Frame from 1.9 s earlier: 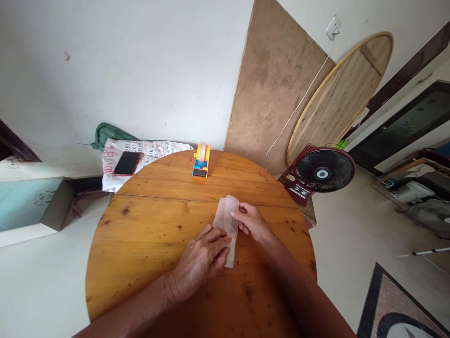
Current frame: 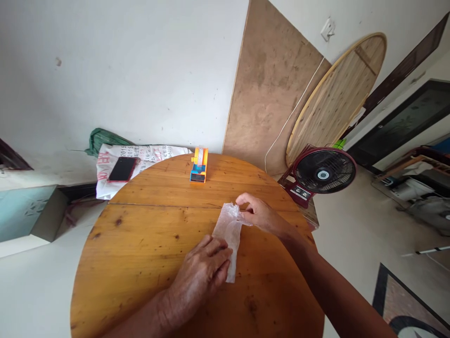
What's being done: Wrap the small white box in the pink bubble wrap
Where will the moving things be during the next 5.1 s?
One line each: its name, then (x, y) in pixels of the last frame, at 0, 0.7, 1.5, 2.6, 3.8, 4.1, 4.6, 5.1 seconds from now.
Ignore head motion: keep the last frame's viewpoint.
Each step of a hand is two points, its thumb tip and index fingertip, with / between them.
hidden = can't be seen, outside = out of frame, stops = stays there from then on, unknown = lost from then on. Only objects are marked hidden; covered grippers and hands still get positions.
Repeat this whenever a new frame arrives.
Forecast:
pink bubble wrap sheet: (227, 238) (228, 236) (227, 236) (226, 236) (223, 253) (225, 258) (224, 273) (221, 276)
left hand: (226, 258)/(236, 256) (226, 257)/(236, 257) (225, 257)/(236, 257) (226, 258)/(234, 256) (218, 254)/(209, 227) (216, 257)/(215, 248) (216, 264)/(217, 259) (204, 285)/(218, 272)
right hand: (242, 214)/(235, 205) (236, 203)/(238, 208) (241, 213)/(239, 201) (228, 214)/(232, 213) (228, 252)/(234, 252) (227, 269)/(229, 269) (231, 276)/(225, 283) (235, 294)/(218, 281)

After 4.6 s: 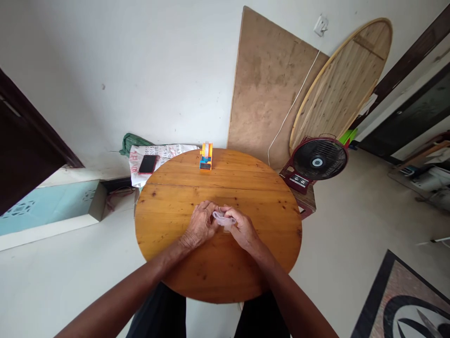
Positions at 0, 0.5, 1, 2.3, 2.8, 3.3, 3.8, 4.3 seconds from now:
pink bubble wrap sheet: (224, 221) (222, 223) (220, 223) (229, 203) (230, 205) (233, 209) (232, 208) (230, 208)
left hand: (219, 217)/(219, 215) (211, 227)/(220, 222) (211, 229)/(227, 212) (233, 202)/(234, 197) (232, 206)/(236, 199) (238, 212)/(240, 204) (237, 206)/(237, 200) (232, 198)/(235, 198)
right hand: (228, 221)/(224, 223) (231, 234)/(220, 225) (233, 238)/(223, 224) (237, 198)/(235, 192) (244, 199)/(242, 189) (244, 197)/(241, 198) (241, 202)/(236, 201) (239, 206)/(230, 200)

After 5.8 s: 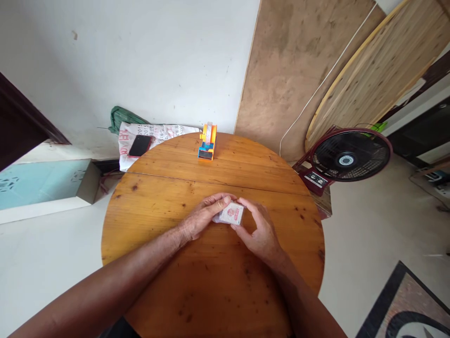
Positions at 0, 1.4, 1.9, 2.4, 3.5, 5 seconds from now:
pink bubble wrap sheet: (229, 214) (227, 217) (225, 217) (227, 217) (226, 222) (231, 234)
left hand: (233, 199)/(237, 200) (232, 202)/(225, 191) (234, 207)/(227, 193) (229, 201)/(224, 191) (233, 209)/(230, 196) (238, 219)/(241, 217)
right hand: (237, 223)/(240, 200) (237, 227)/(239, 197) (236, 225)/(237, 196) (247, 219)/(247, 194) (238, 220)/(235, 217) (268, 198)/(263, 202)

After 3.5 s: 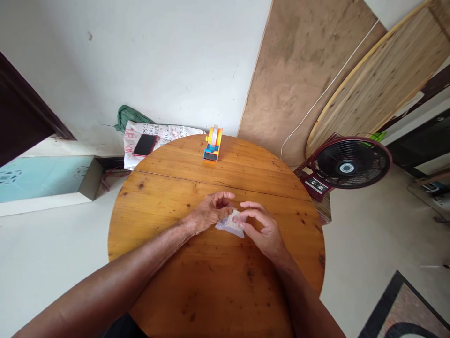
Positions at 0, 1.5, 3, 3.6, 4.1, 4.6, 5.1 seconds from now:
pink bubble wrap sheet: (231, 223) (235, 235) (237, 216) (236, 230) (232, 217) (232, 226) (227, 223)
small white box: (234, 222) hidden (229, 238) (226, 246) (229, 237) stops
left hand: (239, 211)/(234, 198) (244, 221)/(245, 219) (225, 187)/(217, 191) (224, 204)/(222, 199) (215, 182)/(208, 188) (221, 196)/(224, 194) (229, 217)/(231, 218)
right hand: (242, 222)/(239, 219) (272, 201)/(267, 205) (261, 201)/(250, 210) (261, 199)/(252, 207) (268, 198)/(263, 202) (264, 201)/(262, 200) (262, 207)/(268, 193)

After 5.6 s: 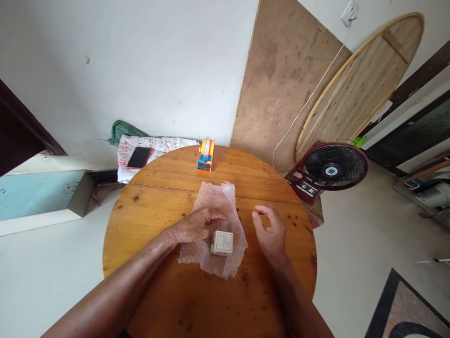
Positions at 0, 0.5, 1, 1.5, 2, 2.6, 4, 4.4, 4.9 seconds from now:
small white box: (222, 243) (222, 243) (222, 243) (222, 241) (231, 219) (223, 219) (275, 227) stops
right hand: (256, 213)/(254, 209) (216, 230)/(205, 222) (239, 222)/(228, 218) (224, 263)/(219, 226) (231, 228)/(231, 212) (227, 228)/(227, 209) (237, 222)/(233, 206) stops

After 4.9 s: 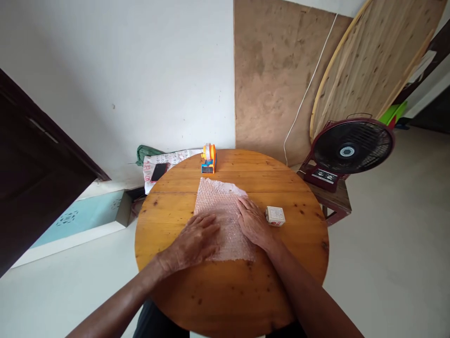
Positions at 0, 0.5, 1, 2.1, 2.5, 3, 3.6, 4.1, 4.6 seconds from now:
pink bubble wrap sheet: (224, 222) (225, 228) (223, 227) (222, 228) (222, 226) (220, 228) (219, 231) (216, 227) (212, 226)
small white box: (275, 216) (275, 216) (275, 216) (275, 216) (275, 216) (264, 219) (212, 212) (229, 215) (224, 219)
left hand: (219, 243)/(223, 228) (237, 231)/(236, 205) (227, 251)/(228, 222) (240, 261)/(242, 224) (241, 261)/(241, 224) (241, 263)/(240, 225) (239, 259)/(242, 226) (204, 211)/(205, 205) (204, 210)/(205, 206)
right hand: (241, 214)/(236, 200) (239, 207)/(239, 197) (239, 206)/(241, 194) (241, 205)/(241, 195) (248, 213)/(242, 201) (259, 230)/(258, 218) (209, 213)/(211, 210) (225, 224)/(225, 210) (225, 226)/(223, 213)

